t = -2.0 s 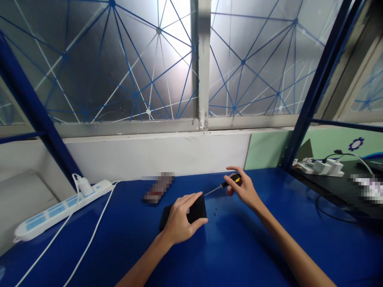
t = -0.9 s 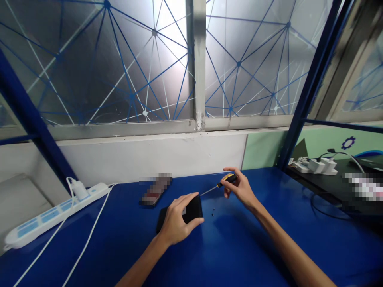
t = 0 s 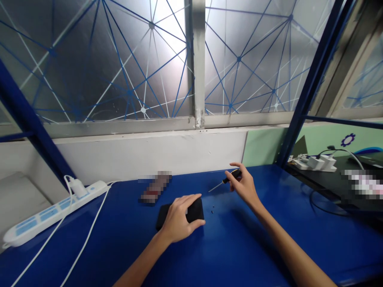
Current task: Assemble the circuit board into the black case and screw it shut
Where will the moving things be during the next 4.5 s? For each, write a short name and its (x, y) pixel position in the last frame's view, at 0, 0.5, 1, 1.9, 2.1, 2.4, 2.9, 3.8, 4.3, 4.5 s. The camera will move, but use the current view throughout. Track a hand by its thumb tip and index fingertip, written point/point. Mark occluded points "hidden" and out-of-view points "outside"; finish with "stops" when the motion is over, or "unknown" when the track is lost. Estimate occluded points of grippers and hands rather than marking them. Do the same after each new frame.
black and yellow screwdriver: (227, 180) (226, 187) (225, 188) (221, 188) (220, 188) (221, 188) (221, 187) (221, 187) (224, 185) (223, 185)
small black screw: (212, 209) (212, 209) (213, 208) (202, 208) (202, 206) (201, 206) (202, 204) hidden hidden hidden
left hand: (204, 221)/(202, 196) (205, 229)/(206, 203) (206, 228)/(207, 204) (203, 211)/(204, 215) (202, 210)/(203, 213) (202, 208)/(202, 212) (201, 208)/(202, 212) (206, 228)/(206, 200) (201, 208)/(195, 187) (201, 208)/(196, 188)
right hand: (226, 173)/(230, 166) (225, 179)/(224, 171) (225, 181)/(223, 174) (219, 179)/(220, 174) (218, 179)/(220, 174) (220, 178)/(222, 173) (220, 178)/(221, 173) (220, 179)/(221, 174) (225, 174)/(227, 170) (224, 174)/(227, 171)

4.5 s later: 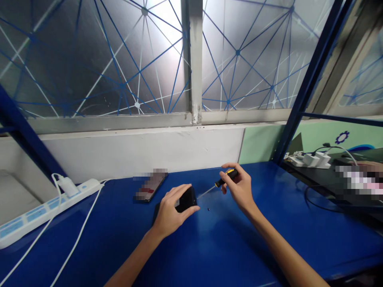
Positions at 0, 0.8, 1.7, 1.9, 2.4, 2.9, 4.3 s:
right hand: (221, 172)/(223, 169) (224, 179)/(223, 168) (218, 176)/(221, 168) (222, 173)/(222, 163) (217, 177)/(220, 166) stops

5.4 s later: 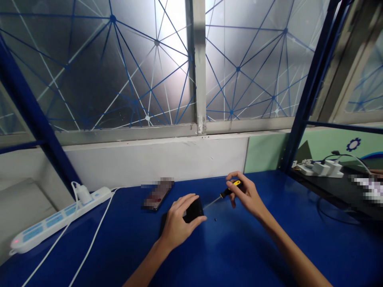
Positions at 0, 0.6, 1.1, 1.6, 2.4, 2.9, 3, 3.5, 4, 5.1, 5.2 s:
black case: (184, 216) (184, 217) (184, 217) (184, 217) (183, 217) (182, 216) (182, 217) (178, 225) (179, 222) (181, 228) (181, 228)
black and yellow screwdriver: (225, 193) (224, 193) (226, 193) (227, 194) (224, 193) (224, 193) (224, 193) (229, 196) (227, 200) stops
left hand: (204, 217)/(199, 198) (205, 217)/(200, 198) (206, 218)/(200, 199) (206, 219)/(202, 199) (203, 215)/(198, 198) (203, 215)/(199, 197) (203, 215)/(199, 197) (204, 227)/(203, 206) (194, 228)/(197, 204) (188, 209)/(181, 196) (185, 205)/(179, 195)
right hand: (227, 184)/(228, 182) (226, 186)/(227, 179) (226, 186)/(231, 184) (227, 187)/(228, 181) (224, 188)/(225, 179) (222, 190)/(226, 179) (221, 188)/(226, 180) (227, 187)/(227, 184) (225, 192)/(224, 189) stops

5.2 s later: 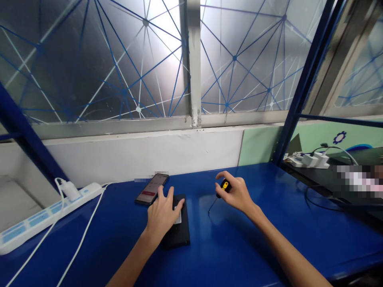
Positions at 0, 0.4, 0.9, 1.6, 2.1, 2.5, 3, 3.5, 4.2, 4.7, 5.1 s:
left hand: (180, 198)/(173, 188) (190, 207)/(195, 204) (190, 203)/(192, 211) (193, 204)/(198, 213) (191, 199)/(191, 211) (200, 214)/(203, 209) (202, 217)/(204, 218) (202, 216)/(203, 219) (202, 216)/(204, 218) (202, 217)/(204, 218) (207, 226)/(206, 208)

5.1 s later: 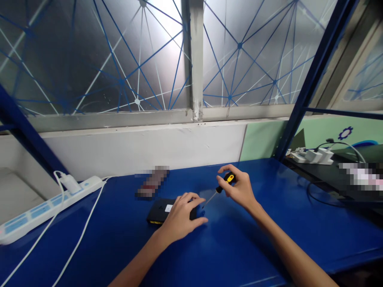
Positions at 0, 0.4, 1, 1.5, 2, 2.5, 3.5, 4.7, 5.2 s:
black case: (172, 213) (173, 212) (176, 207) (177, 207) (176, 207) (175, 206) (174, 207) (171, 211) (173, 211)
black and yellow screwdriver: (221, 188) (221, 185) (223, 178) (222, 179) (221, 179) (218, 177) (218, 180) (216, 192) (216, 192)
left hand: (207, 221)/(207, 203) (202, 230)/(200, 191) (203, 216)/(197, 182) (203, 217)/(198, 183) (203, 217)/(198, 183) (202, 213)/(197, 183) (202, 213)/(196, 186) (202, 217)/(198, 193) (166, 177)/(179, 185)
right hand: (219, 178)/(220, 176) (219, 175)/(222, 175) (224, 168)/(226, 168) (222, 169)/(225, 169) (222, 169)/(224, 169) (218, 172)/(222, 164) (218, 172)/(220, 175) (218, 197)/(221, 190) (216, 196)/(219, 192)

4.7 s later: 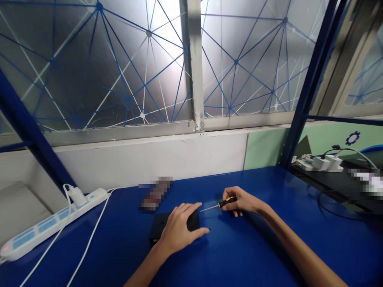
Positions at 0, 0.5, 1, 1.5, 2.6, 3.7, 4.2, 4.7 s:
left hand: (207, 231)/(202, 205) (170, 189)/(183, 197) (183, 193)/(190, 204) (187, 198)/(190, 205) (188, 202)/(190, 210) (192, 209)/(195, 214) (193, 211)/(198, 212) (194, 213)/(198, 212)
right hand: (223, 209)/(226, 201) (221, 208)/(224, 204) (219, 201)/(227, 209) (223, 210)/(225, 203) (219, 205)/(224, 208) (220, 203)/(227, 208) (222, 209)/(225, 203) (219, 204)/(225, 209)

